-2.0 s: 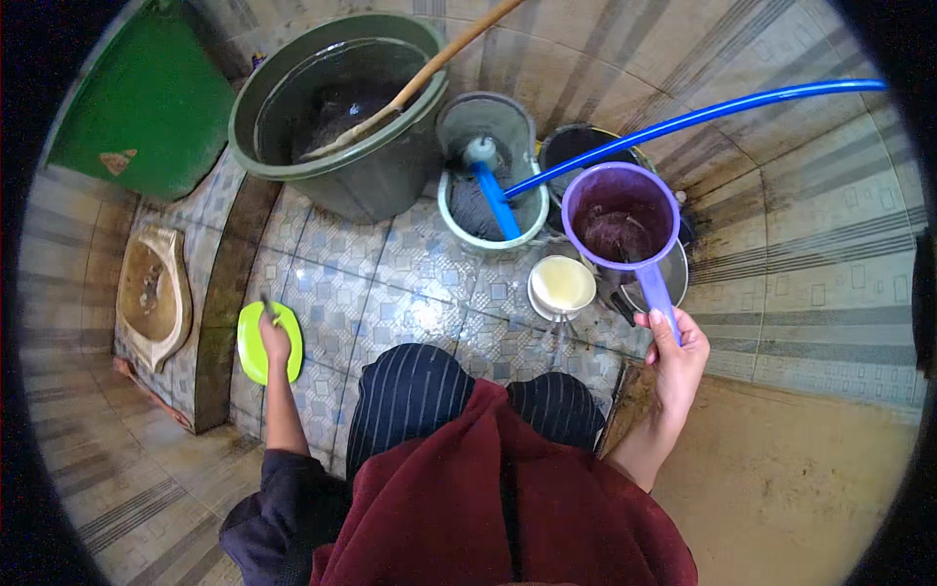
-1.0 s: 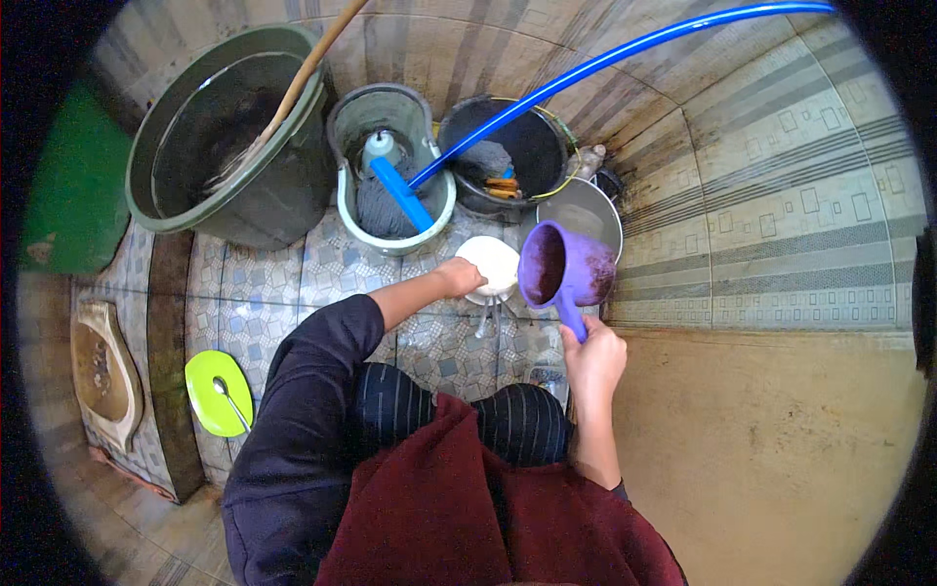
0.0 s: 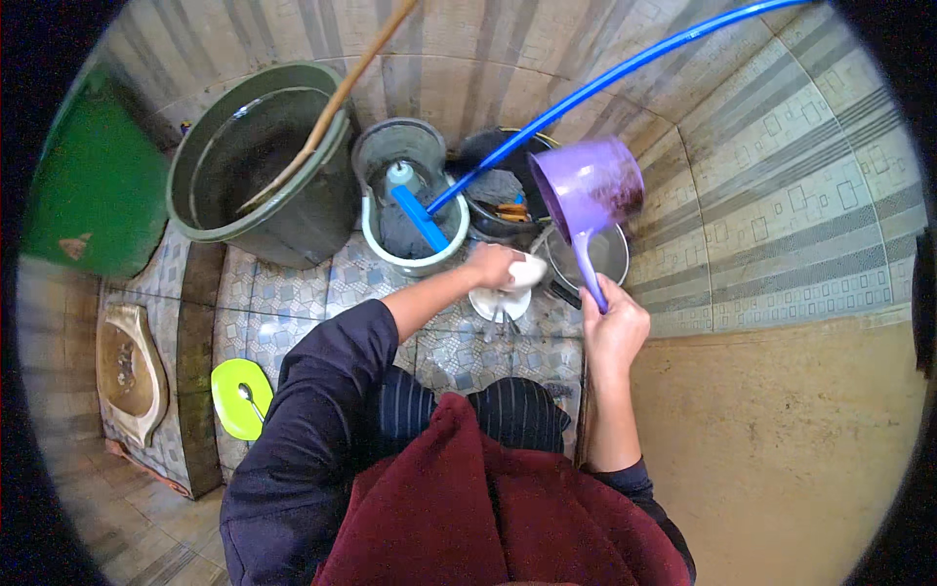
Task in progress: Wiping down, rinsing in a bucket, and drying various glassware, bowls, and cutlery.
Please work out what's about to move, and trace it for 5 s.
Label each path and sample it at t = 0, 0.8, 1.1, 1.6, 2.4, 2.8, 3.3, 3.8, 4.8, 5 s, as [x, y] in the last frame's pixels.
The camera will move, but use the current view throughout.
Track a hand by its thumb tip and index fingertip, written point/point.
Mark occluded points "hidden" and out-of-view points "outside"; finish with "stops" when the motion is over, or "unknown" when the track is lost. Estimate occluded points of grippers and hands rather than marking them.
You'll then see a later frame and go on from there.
purple plastic water dipper: [587, 189] [247, 136] [330, 75] [561, 257] [547, 255] [583, 252] [581, 229] [510, 128] [260, 99] [340, 97]
white bowl: [521, 271] [493, 266] [483, 265] [498, 255] [493, 265] [512, 278] [517, 280] [423, 276] [230, 401] [230, 401]
left hand: [510, 281]/[518, 266] [482, 281]/[496, 257] [498, 300]/[511, 284] [492, 298]/[519, 289] [490, 248]/[491, 239] [500, 278]/[498, 264] [507, 281]/[509, 268] [412, 299]/[407, 275] [264, 369]/[250, 358] [381, 319]/[385, 306]
right hand: [592, 293]/[600, 277] [283, 148]/[289, 149] [414, 93]/[412, 101] [584, 311]/[595, 299] [563, 316]/[576, 307] [577, 316]/[589, 306] [575, 316]/[584, 305] [538, 239]/[552, 224] [318, 109]/[319, 114] [431, 113]/[425, 116]

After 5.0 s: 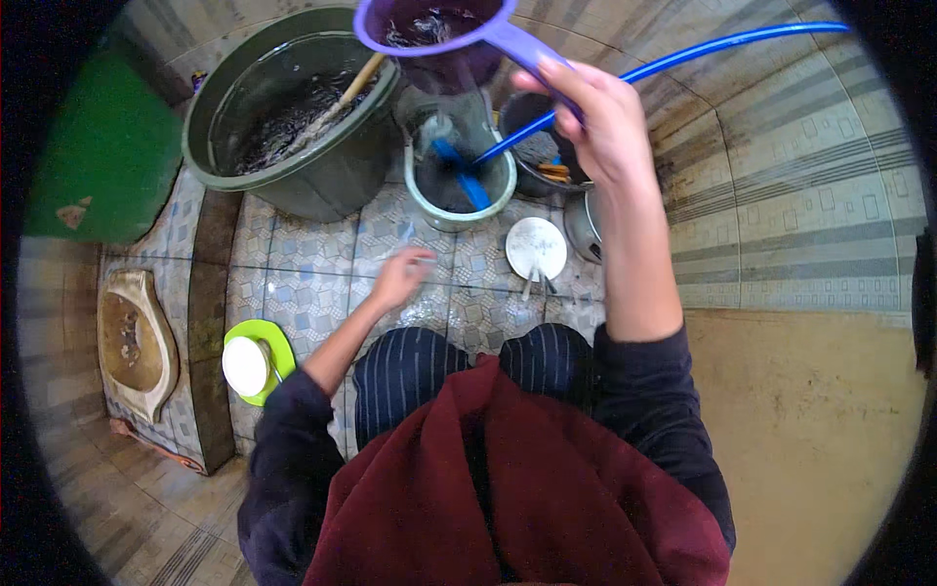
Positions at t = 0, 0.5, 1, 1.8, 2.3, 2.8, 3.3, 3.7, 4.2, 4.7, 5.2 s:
purple plastic water dipper: [438, 32] [608, 235] [613, 245] [620, 235] [622, 223] [621, 214] [646, 199] [648, 145] [287, 80] [299, 77] [549, 134]
metal spoon and fork bunch: [536, 280] [531, 254] [526, 233] [542, 230] [543, 234] [548, 231] [576, 223] [518, 212] [248, 358] [253, 365] [256, 371]
left hand: [420, 274]/[425, 261] [541, 276]/[533, 271] [537, 241]/[529, 235] [550, 223]/[549, 231] [552, 216]/[554, 224] [559, 221]/[559, 223] [575, 224]/[583, 217] [500, 207]/[513, 204] [251, 363]/[243, 354] [271, 335]/[259, 325] [531, 256]/[535, 253]
right hand: [543, 66]/[528, 68] [648, 300]/[642, 295] [644, 311]/[641, 308] [618, 290]/[627, 285] [619, 281]/[630, 276] [611, 283]/[621, 275] [627, 282]/[637, 273] [639, 246]/[651, 235] [329, 116]/[332, 105] [364, 67]/[366, 70] [648, 220]/[637, 208]

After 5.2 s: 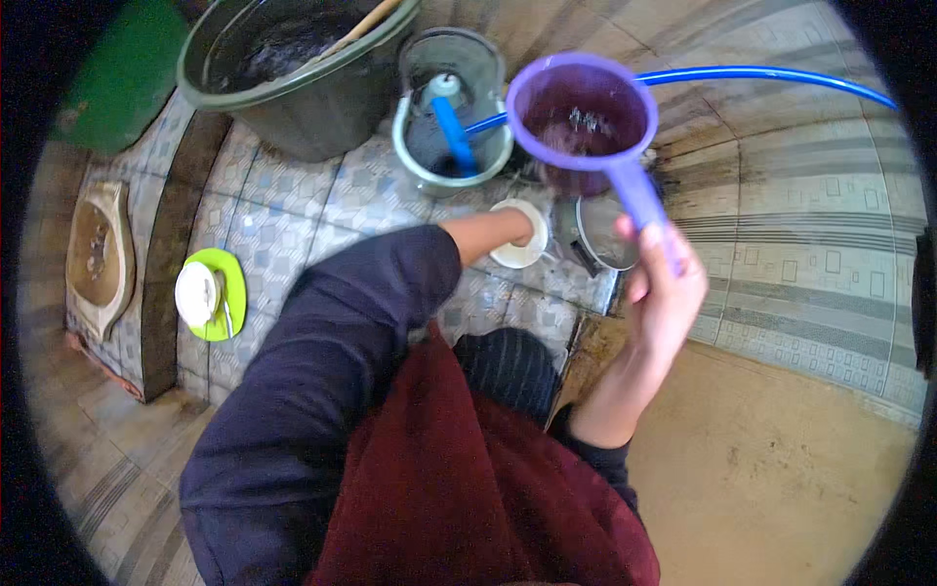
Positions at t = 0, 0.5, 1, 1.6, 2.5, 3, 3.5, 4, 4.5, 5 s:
purple plastic water dipper: [581, 120] [599, 278] [584, 239] [623, 258] [609, 170] outside [326, 37] outside [620, 200] [633, 251]
metal spoon: [549, 255] [513, 233] [483, 216] [545, 230] [518, 203] [210, 281] [226, 283] hidden hidden hidden
left hand: [526, 248]/[530, 246] [520, 228]/[508, 236] [504, 225]/[504, 227] [560, 237]/[543, 231] [531, 188]/[543, 184] [223, 268]/[229, 264] [264, 252]/[241, 255] [472, 242]/[479, 237] [507, 254]/[514, 254] [507, 254]/[516, 250]
right hand: [658, 236]/[649, 222] [600, 335]/[606, 329] [607, 333]/[615, 328] [610, 325]/[619, 320] [637, 276]/[645, 264] [511, 34]/[491, 33] [343, 65]/[353, 48] outside [669, 308]/[661, 288] [653, 337]/[652, 325]

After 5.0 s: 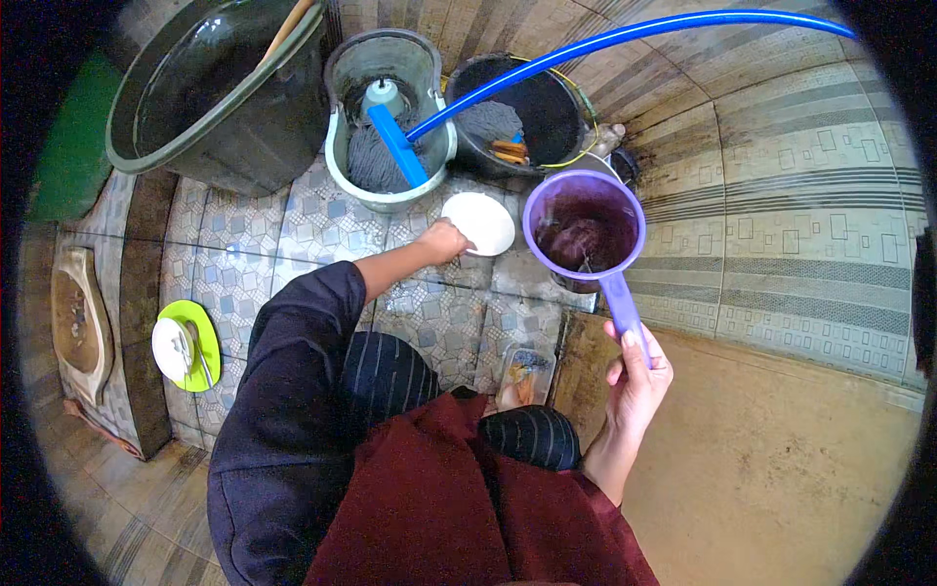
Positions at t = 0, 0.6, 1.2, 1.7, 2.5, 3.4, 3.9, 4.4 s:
purple plastic water dipper: [584, 230] [565, 240] [571, 223] [569, 206] [483, 31] hidden [662, 144] [717, 170]
white bowl: [477, 224] [476, 229] [473, 222] [474, 224] [475, 218] [496, 188] [581, 172] [563, 161]
left hand: [456, 254]/[466, 247] [481, 255]/[490, 229] [476, 247]/[476, 197] [475, 240]/[476, 212] [463, 234]/[470, 220] [495, 231]/[508, 222] [533, 202]/[544, 202] [555, 168]/[560, 155]
right hand: [627, 332]/[625, 314] [575, 325]/[582, 314] [575, 318]/[585, 307] [563, 311]/[575, 297] [513, 209]/[534, 178] outside [672, 252]/[681, 230] [711, 251]/[714, 239]

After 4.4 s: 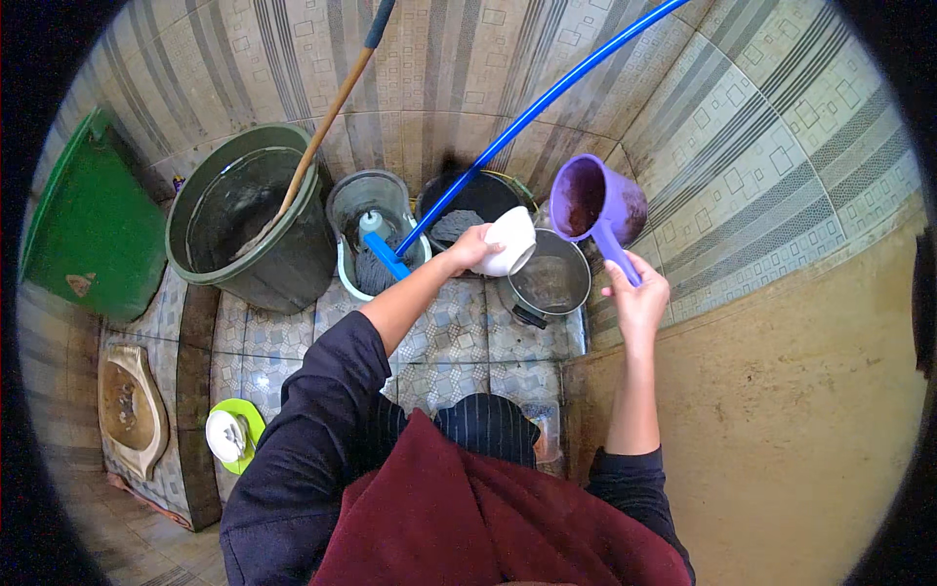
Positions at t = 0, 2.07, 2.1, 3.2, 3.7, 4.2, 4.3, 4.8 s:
purple plastic water dipper: [597, 204] [250, 220] [251, 216] [574, 176] [486, 193] [248, 196] [240, 214] [244, 208]
white bowl: [505, 242] [225, 436] [225, 436] [228, 423] [228, 423] [228, 423] [227, 429] [224, 434]
left hand: [507, 250]/[510, 238] [256, 448]/[249, 435] [255, 448]/[249, 435] [562, 262]/[569, 266] [345, 311]/[350, 302] [236, 452]/[233, 468] [236, 448]/[235, 468] [238, 465]/[234, 468]
right hand: [614, 262]/[618, 253] [265, 233]/[272, 226] [267, 230]/[274, 223] [562, 241]/[564, 229] [549, 209]/[540, 202] [273, 206]/[268, 187] [268, 215]/[258, 197] [259, 399]/[255, 395]

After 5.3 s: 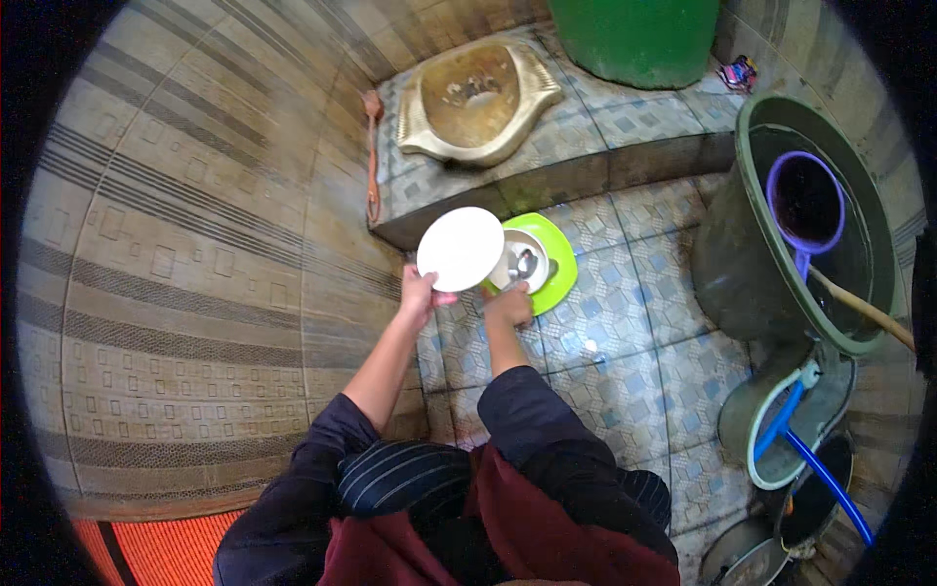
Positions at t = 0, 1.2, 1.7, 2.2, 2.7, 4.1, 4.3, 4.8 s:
white bowl: [460, 249] hidden hidden hidden hidden [70, 309] [75, 330] [96, 376]
metal spoon and fork bunch: [521, 272] hidden hidden hidden hidden [63, 272] [72, 282] [82, 323]

